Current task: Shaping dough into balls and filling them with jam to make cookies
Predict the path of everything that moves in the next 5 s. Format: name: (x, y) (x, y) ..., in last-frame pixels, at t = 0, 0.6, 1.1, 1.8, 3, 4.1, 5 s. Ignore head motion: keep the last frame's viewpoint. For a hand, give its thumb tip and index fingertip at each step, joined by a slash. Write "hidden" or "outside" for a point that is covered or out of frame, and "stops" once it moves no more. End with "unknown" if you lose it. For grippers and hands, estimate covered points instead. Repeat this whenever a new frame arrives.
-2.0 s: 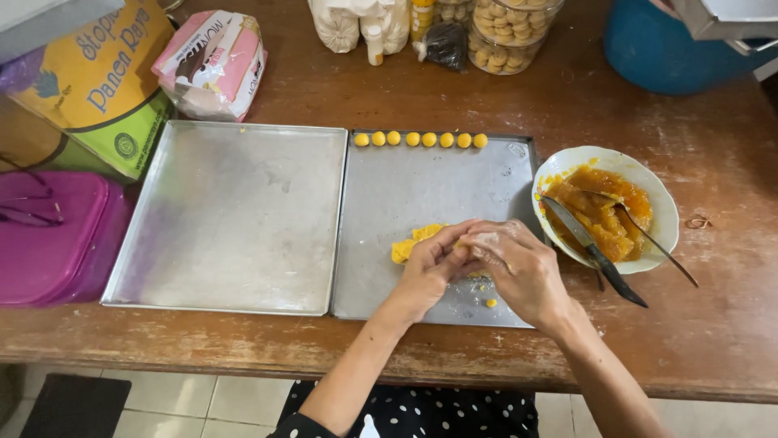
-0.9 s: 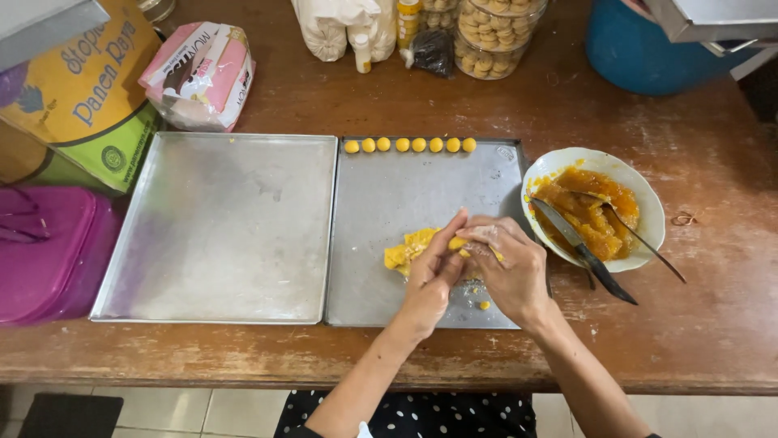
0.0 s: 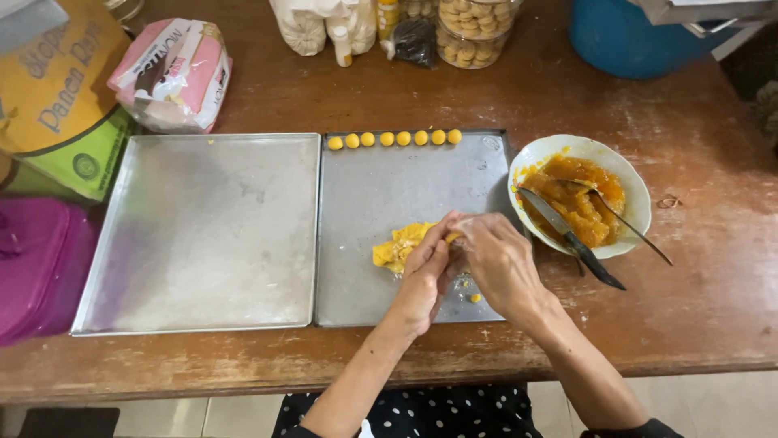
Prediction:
black-handled knife: (570, 236) (570, 236) (574, 232) (600, 247) (592, 261) (537, 262) (564, 229)
small yellow dough ball: (453, 238) (469, 245) (464, 255) (464, 250) (466, 249) (476, 243) (475, 248)
left hand: (446, 238)/(455, 212) (458, 245)/(470, 223) (467, 251)/(482, 243) (459, 258)/(472, 238) (459, 261)/(473, 236) (468, 253)/(479, 227) (462, 254)/(467, 232)
right hand: (461, 237)/(453, 231) (509, 250)/(497, 237) (605, 259)/(573, 225) (627, 267)/(627, 268) (609, 279)/(614, 270) (566, 278)/(551, 264) (508, 275)/(501, 229)

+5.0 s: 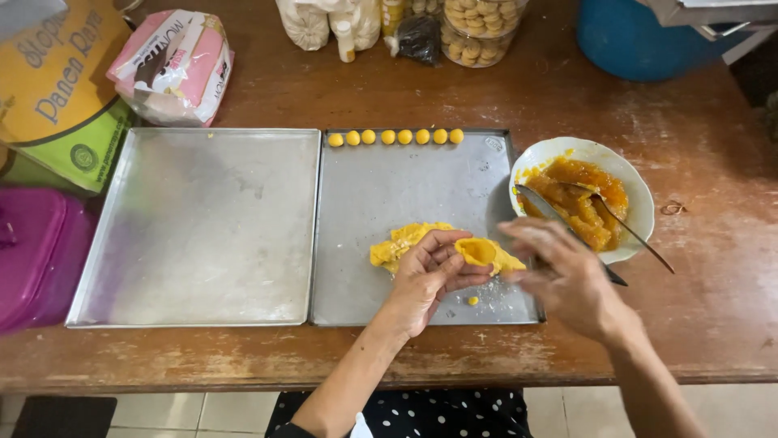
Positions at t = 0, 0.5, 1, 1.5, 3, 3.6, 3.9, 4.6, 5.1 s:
small yellow dough ball: (475, 251) (464, 257) (469, 263) (469, 268) (465, 268) (459, 268) (458, 267) (446, 259) (450, 262)
left hand: (462, 257)/(468, 235) (455, 254)/(459, 236) (468, 268)/(467, 238) (465, 268)/(470, 251) (465, 279)/(478, 249) (457, 271)/(466, 248) (463, 271)/(472, 249) (442, 263)/(453, 238) (449, 263)/(457, 240)
right hand: (508, 279)/(502, 233) (469, 273)/(467, 253) (472, 274)/(466, 260) (475, 274)/(473, 265) (466, 288)/(463, 269) (464, 290)/(455, 251) (473, 268)/(473, 262) (464, 263)/(463, 250) (458, 279)/(454, 250)

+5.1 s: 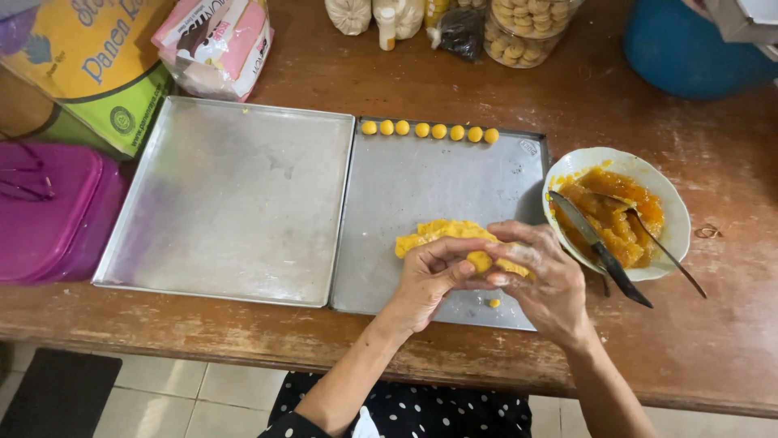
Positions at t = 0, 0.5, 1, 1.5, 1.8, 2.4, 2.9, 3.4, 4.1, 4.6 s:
small yellow dough ball: (479, 260) (485, 268) (434, 261) (438, 253) (430, 258) hidden hidden (434, 271) (470, 268) (465, 265)
left hand: (478, 262)/(487, 239) (485, 270)/(499, 247) (404, 212)/(461, 189) (390, 199)/(461, 187) (381, 190)/(450, 172) (402, 193)/(468, 184) (405, 199)/(470, 187) (392, 201)/(449, 181) (440, 241)/(484, 258) (431, 239)/(482, 246)
right hand: (486, 279)/(485, 249) (484, 282)/(482, 266) (442, 351)/(418, 270) (456, 307)/(441, 245) (462, 325)/(430, 262) (437, 361)/(406, 286) (441, 362)/(413, 292) (491, 318)/(427, 272) (446, 289)/(457, 252) (445, 284)/(454, 249)

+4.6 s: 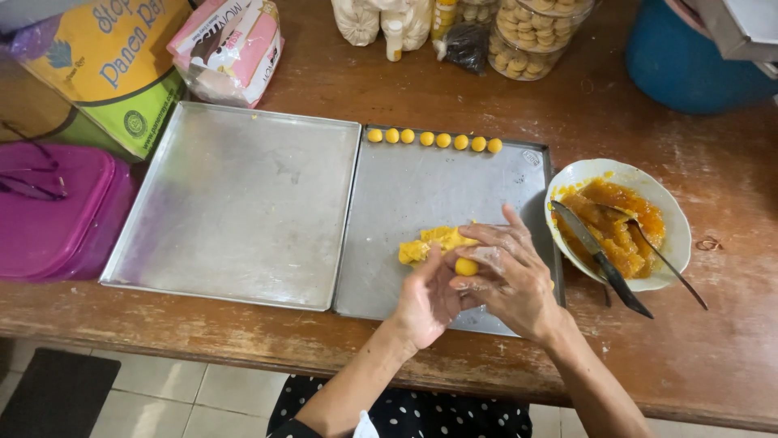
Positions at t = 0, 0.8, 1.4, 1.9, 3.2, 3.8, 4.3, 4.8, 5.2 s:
small yellow dough ball: (467, 265) (427, 267) (475, 209) (511, 148) stops
small yellow dough ball: hidden hidden hidden hidden hidden (492, 247) (473, 245) (444, 231) (454, 238)
left hand: (434, 242)/(483, 250) (405, 214)/(458, 209) (430, 227)/(463, 218) (412, 228)/(443, 224) (421, 231)/(444, 218) (474, 252)/(479, 215) (470, 261)/(478, 222) (453, 233)/(464, 215) (443, 228)/(466, 217)
right hand: (447, 286)/(456, 251) (440, 295)/(421, 255) (475, 225)/(479, 199) (518, 156)/(505, 142) (477, 273)/(473, 255) (488, 256)/(485, 228) (472, 246)/(471, 234) (473, 270)/(477, 239) (488, 247)/(488, 237)

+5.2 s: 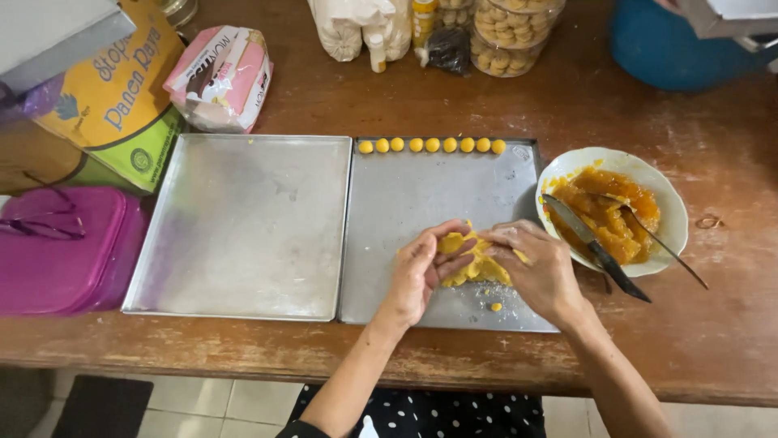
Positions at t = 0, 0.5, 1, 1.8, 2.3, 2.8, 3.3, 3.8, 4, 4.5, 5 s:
small yellow dough ball: (450, 243) (452, 246) (442, 242) (441, 242) (458, 238) (468, 251) (474, 267) (476, 269) (473, 268) (477, 257) (478, 252)
left hand: (437, 235)/(460, 222) (458, 247)/(464, 224) (446, 241)/(455, 228) (439, 252)/(447, 219) (455, 246)/(460, 211) (458, 252)/(465, 227) (474, 261)/(487, 250) (478, 266)/(488, 257) (475, 265)/(485, 256) (473, 262)/(482, 235) (470, 265)/(481, 238)
right hand: (483, 250)/(482, 240) (462, 254)/(469, 240) (482, 254)/(478, 246) (447, 240)/(445, 232) (457, 236)/(452, 225) (474, 267)/(468, 246) (600, 280)/(595, 252) (608, 243)/(609, 230) (616, 252)/(622, 260) (613, 245)/(609, 249) (610, 267)/(607, 260)

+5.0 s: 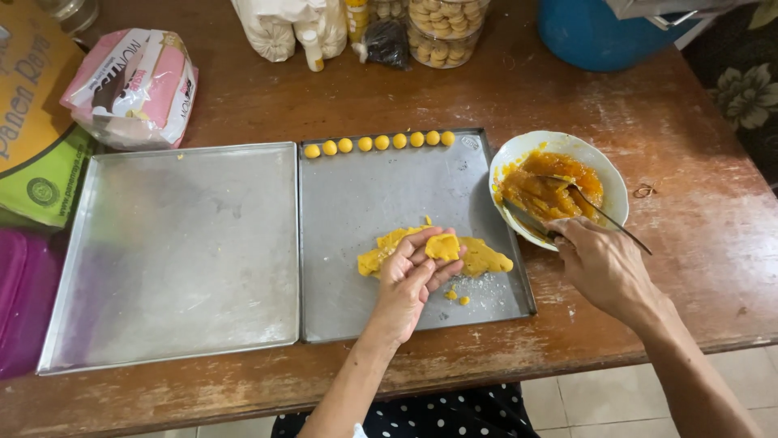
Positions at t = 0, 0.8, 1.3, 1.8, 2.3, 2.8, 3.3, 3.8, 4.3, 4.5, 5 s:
black-handled knife: (552, 235) (516, 257) (528, 237) (549, 222) stops
small yellow dough ball: (442, 247) (441, 237) (427, 230) (443, 247) (439, 248) (435, 257) (438, 265) (438, 269) (433, 275) (435, 273) hidden
left hand: (436, 261)/(443, 233) (434, 247)/(443, 219) (425, 241)/(427, 212) (435, 249)/(439, 228) (426, 260)/(428, 218) (430, 252)/(438, 237) (437, 262)/(444, 245) (435, 268)/(450, 247) (431, 273)/(442, 250) (426, 259)/(441, 250) (340, 221)/(410, 196)
right hand: (567, 245)/(564, 239) (540, 274)/(524, 255) (551, 261)/(544, 245) (490, 251)/(486, 221) (448, 251)/(456, 239) (441, 261)/(442, 257) (438, 276)/(434, 250) (442, 285)/(439, 268) (434, 297)/(427, 268) (428, 290)/(426, 262) (401, 322)/(379, 256)

